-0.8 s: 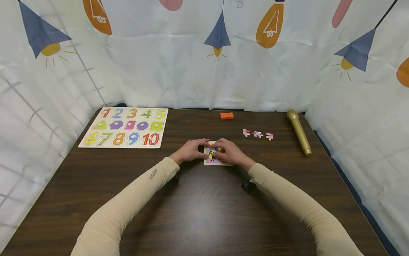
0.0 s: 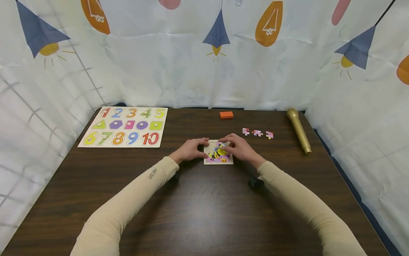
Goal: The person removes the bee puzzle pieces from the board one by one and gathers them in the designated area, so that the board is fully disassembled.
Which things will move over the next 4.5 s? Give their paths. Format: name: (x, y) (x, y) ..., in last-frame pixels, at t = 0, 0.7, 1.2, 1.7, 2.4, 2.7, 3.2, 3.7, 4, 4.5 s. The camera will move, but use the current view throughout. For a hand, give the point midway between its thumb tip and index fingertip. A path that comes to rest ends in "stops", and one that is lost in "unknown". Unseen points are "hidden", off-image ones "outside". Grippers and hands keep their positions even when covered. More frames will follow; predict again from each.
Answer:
pink and white puzzle piece with bee wing tip: (222, 148) (243, 140) (246, 140) stops
right hand: (215, 146) (238, 141) (241, 140) (241, 140) (241, 140) (241, 140) (241, 140) (233, 140) (217, 147) (212, 152)

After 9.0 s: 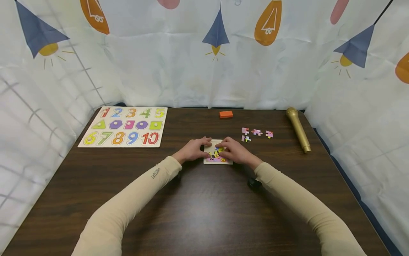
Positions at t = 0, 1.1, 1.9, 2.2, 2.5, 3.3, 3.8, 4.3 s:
blue and yellow striped bee body puzzle piece: (217, 151) (222, 148) (250, 142) (256, 142) stops
right hand: (211, 151) (216, 147) (246, 142) (252, 141) stops

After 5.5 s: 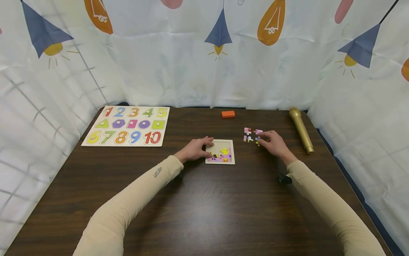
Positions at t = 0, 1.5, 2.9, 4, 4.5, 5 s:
right hand: (253, 138) (218, 154) stops

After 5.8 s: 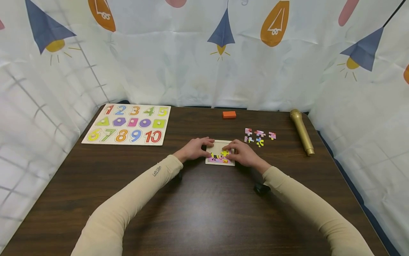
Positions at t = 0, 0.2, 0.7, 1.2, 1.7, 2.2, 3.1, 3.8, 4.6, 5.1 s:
yellow bee head puzzle piece: (226, 153) (226, 152) (245, 144) (272, 143) stops
right hand: (219, 154) (219, 153) (240, 145) (267, 143) (267, 145) (267, 145) (268, 145) (268, 144) (234, 146) (208, 156)

